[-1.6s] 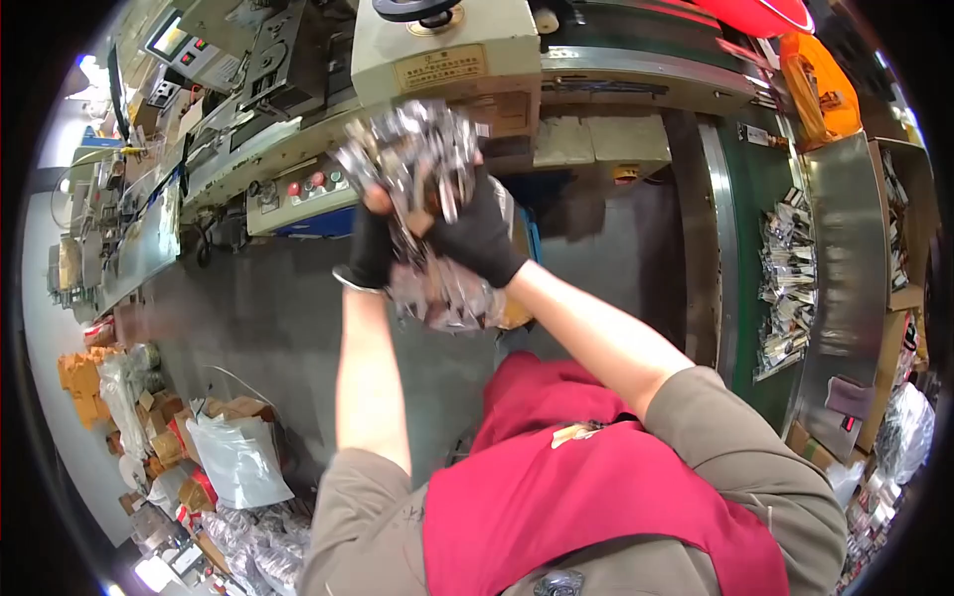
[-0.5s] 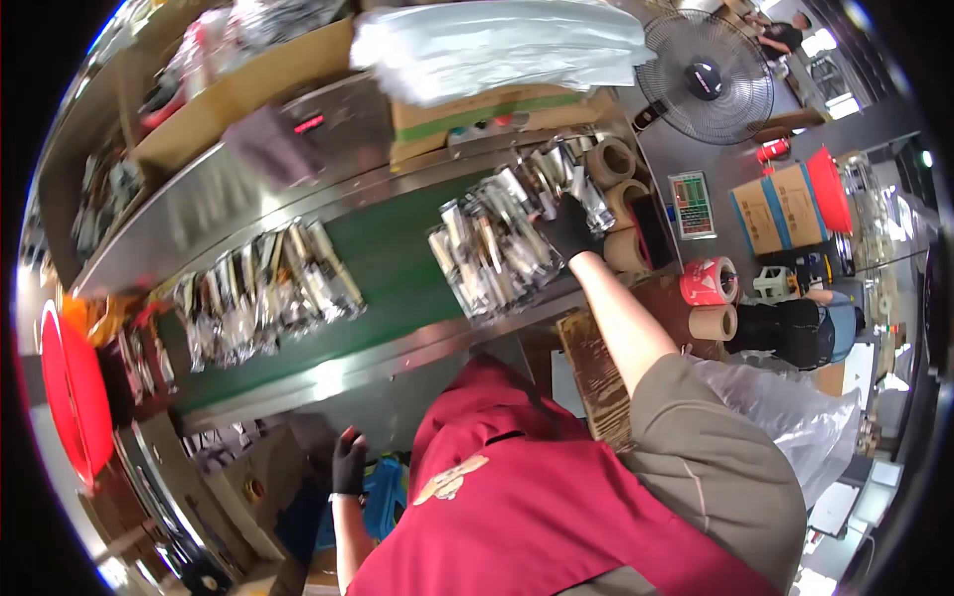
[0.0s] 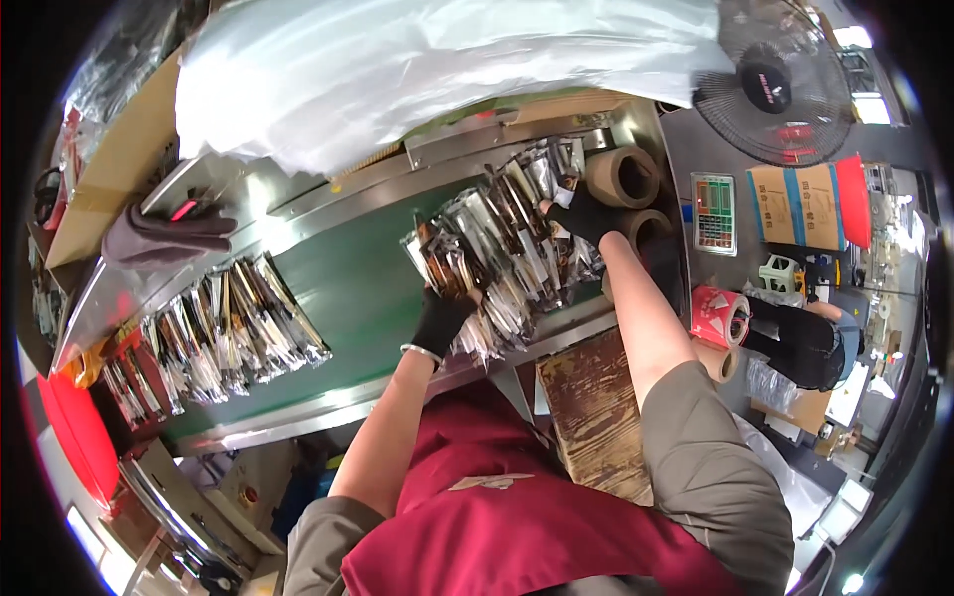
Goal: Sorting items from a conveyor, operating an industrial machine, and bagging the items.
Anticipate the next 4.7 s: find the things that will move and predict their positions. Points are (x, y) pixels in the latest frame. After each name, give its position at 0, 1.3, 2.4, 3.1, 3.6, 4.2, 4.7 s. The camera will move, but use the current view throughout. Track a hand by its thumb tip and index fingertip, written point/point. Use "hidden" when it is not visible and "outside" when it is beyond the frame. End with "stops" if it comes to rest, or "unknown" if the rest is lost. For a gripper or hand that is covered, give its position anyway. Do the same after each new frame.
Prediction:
bundle of wrapped cutlery packets: (504, 246) (204, 398) outside outside outside outside outside
left hand: (475, 305)/(454, 285) (240, 337)/(272, 312) outside (344, 589)/(353, 578) outside outside outside
right hand: (542, 208)/(573, 176) (268, 289)/(280, 281) outside outside outside outside outside

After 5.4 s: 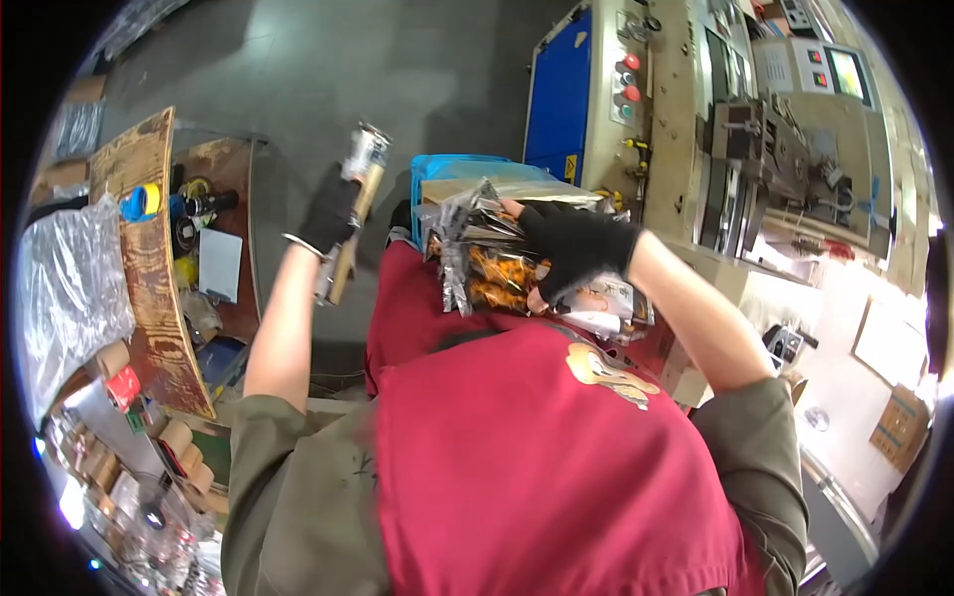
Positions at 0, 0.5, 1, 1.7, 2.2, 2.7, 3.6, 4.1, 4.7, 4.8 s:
bundle of wrapped cutlery packets: (507, 271) (494, 254) (499, 253) (486, 245) (507, 307) stops
small handful of wrapped cutlery packets: (352, 209) (389, 244) (422, 274) (425, 216) (594, 297) outside hidden hidden hidden hidden
few orange-printed cutlery packets: hidden hidden hidden hidden hidden hidden (458, 593) (432, 585) (207, 454) (201, 451)
left hand: (365, 181)/(359, 173) (470, 221)/(468, 211) (448, 244)/(458, 242) (438, 238)/(429, 213) (574, 352)/(579, 328) (413, 447)/(425, 443) (442, 582)/(458, 589) (423, 578)/(428, 577) (283, 464)/(293, 463) (298, 471)/(312, 469)
right hand: (536, 296)/(510, 213) (533, 284)/(510, 203) (542, 288)/(515, 206) (487, 231)/(488, 205) (503, 328)/(534, 309) outside (248, 428)/(245, 424) (320, 518)/(326, 514) (208, 457)/(203, 460) (204, 454)/(199, 456)

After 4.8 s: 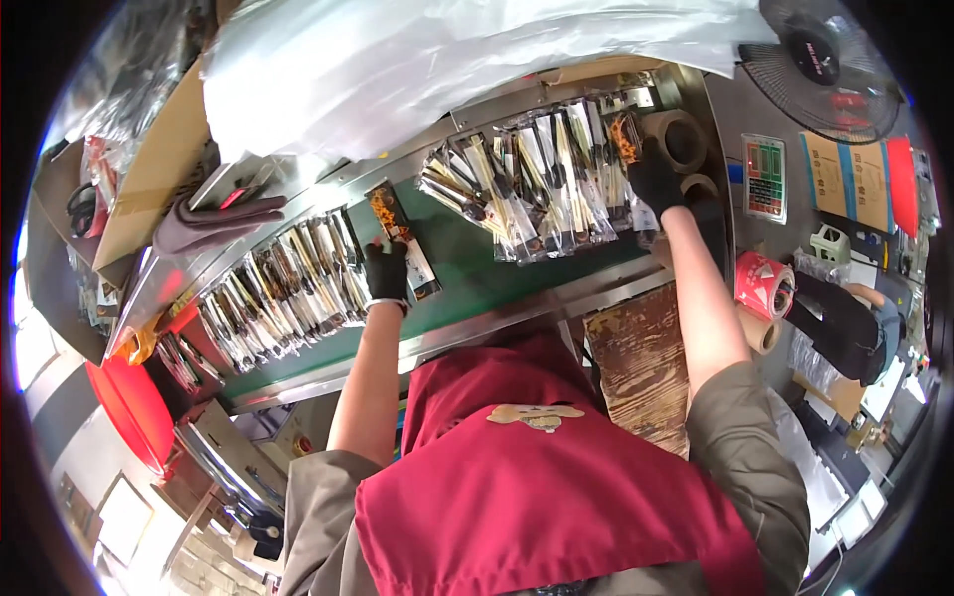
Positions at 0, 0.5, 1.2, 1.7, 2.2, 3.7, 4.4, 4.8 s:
bundle of wrapped cutlery packets: (534, 182) (407, 245) (366, 339) (385, 513) (421, 566) (373, 536) (376, 560) (376, 560)
small clear plastic bag: (389, 548) (389, 548) (389, 548) (389, 548) (389, 548) (389, 548) (377, 542) (371, 556)
left hand: (412, 243)/(395, 237) (421, 249)/(394, 223) (318, 282)/(356, 269) (333, 495)/(333, 475) (400, 560)/(395, 543) (383, 528)/(390, 532) (369, 545)/(378, 535) (367, 567)/(371, 568)
right hand: (623, 165)/(640, 141) (432, 239)/(443, 202) (339, 260)/(352, 264) (332, 497)/(334, 478) (386, 546)/(385, 530) (371, 523)/(380, 518) (341, 525)/(338, 524) (343, 526)/(335, 521)

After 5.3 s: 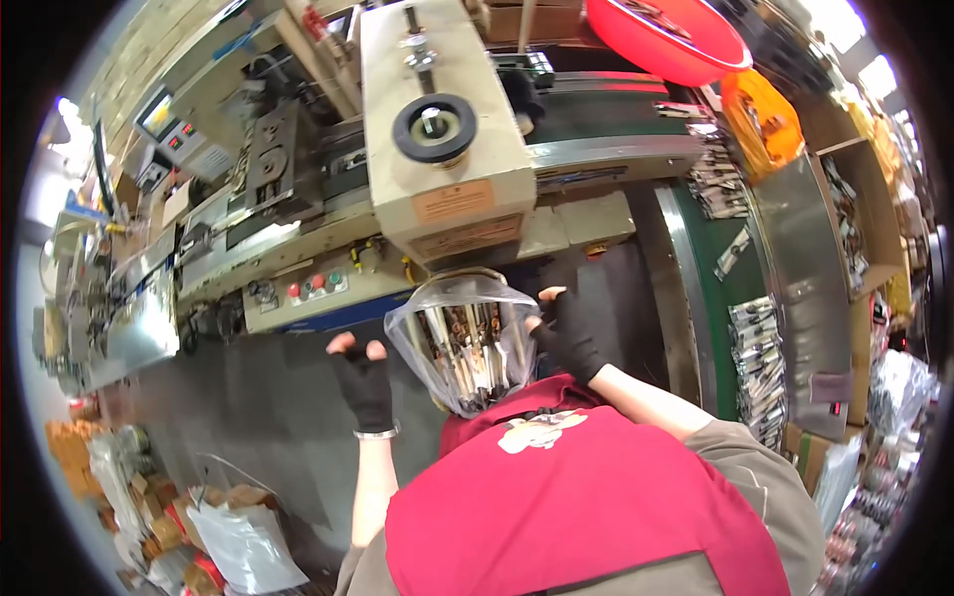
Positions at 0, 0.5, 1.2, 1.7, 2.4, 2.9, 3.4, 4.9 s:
small clear plastic bag: (465, 343) (466, 356) (486, 443) outside outside outside outside outside
left hand: (378, 344)/(357, 339) (418, 422)/(409, 424) (490, 486)/(486, 486) outside outside (603, 588)/(597, 594) outside (610, 579)/(597, 580)
right hand: (531, 321)/(545, 301) (533, 394)/(534, 379) (484, 420)/(512, 417) outside outside (526, 593)/outside outside outside

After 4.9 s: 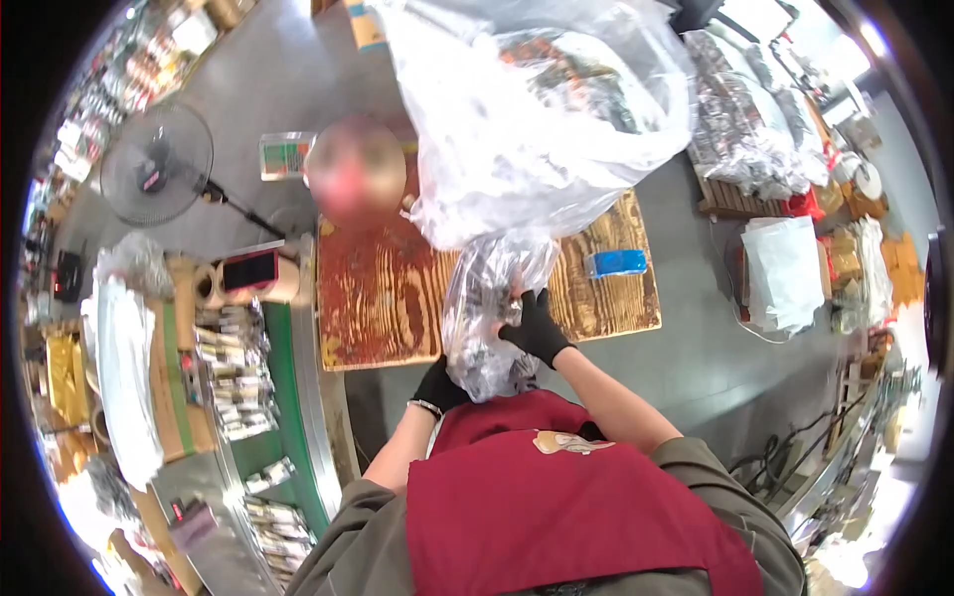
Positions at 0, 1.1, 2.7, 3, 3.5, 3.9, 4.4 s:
small clear plastic bag: (496, 310) (534, 68) (485, 76) (536, 69) (534, 70) (706, 66) hidden
large translucent plastic sack: (537, 119) (537, 119) (490, 112) (542, 101) (527, 97) (553, 111) (553, 111)
left hand: (464, 361)/(479, 349) (427, 35)/(438, 9) (336, 65)/(353, 69) (428, 26)/(435, 18) (389, 23)/(405, 30) (618, 30)/outside (827, 450)/(835, 442)
right hand: (498, 333)/(517, 297) (604, 42)/(606, 66) (557, 83)/(546, 84) (621, 83)/(606, 68) (461, 74)/(438, 61) (519, 99)/(508, 70) (720, 439)/(719, 431)

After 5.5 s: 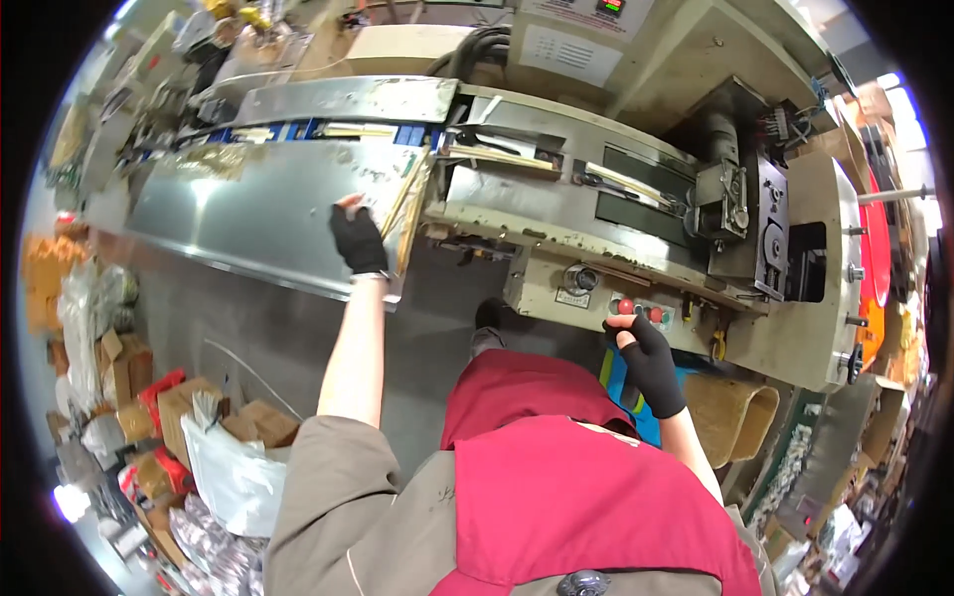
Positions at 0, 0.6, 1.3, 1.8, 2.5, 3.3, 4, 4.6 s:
left hand: (368, 207)/(364, 200) (379, 183)/(362, 180) (374, 183)/(359, 177) (374, 181)/(358, 178) (370, 183)/(353, 183) (367, 188)/(349, 190) (368, 189)/(351, 187) (371, 188)/(356, 182)
right hand: (621, 339)/(611, 325) (662, 59)/(678, 41) outside outside (620, 4)/outside (625, 7)/outside (624, 4)/outside unknown

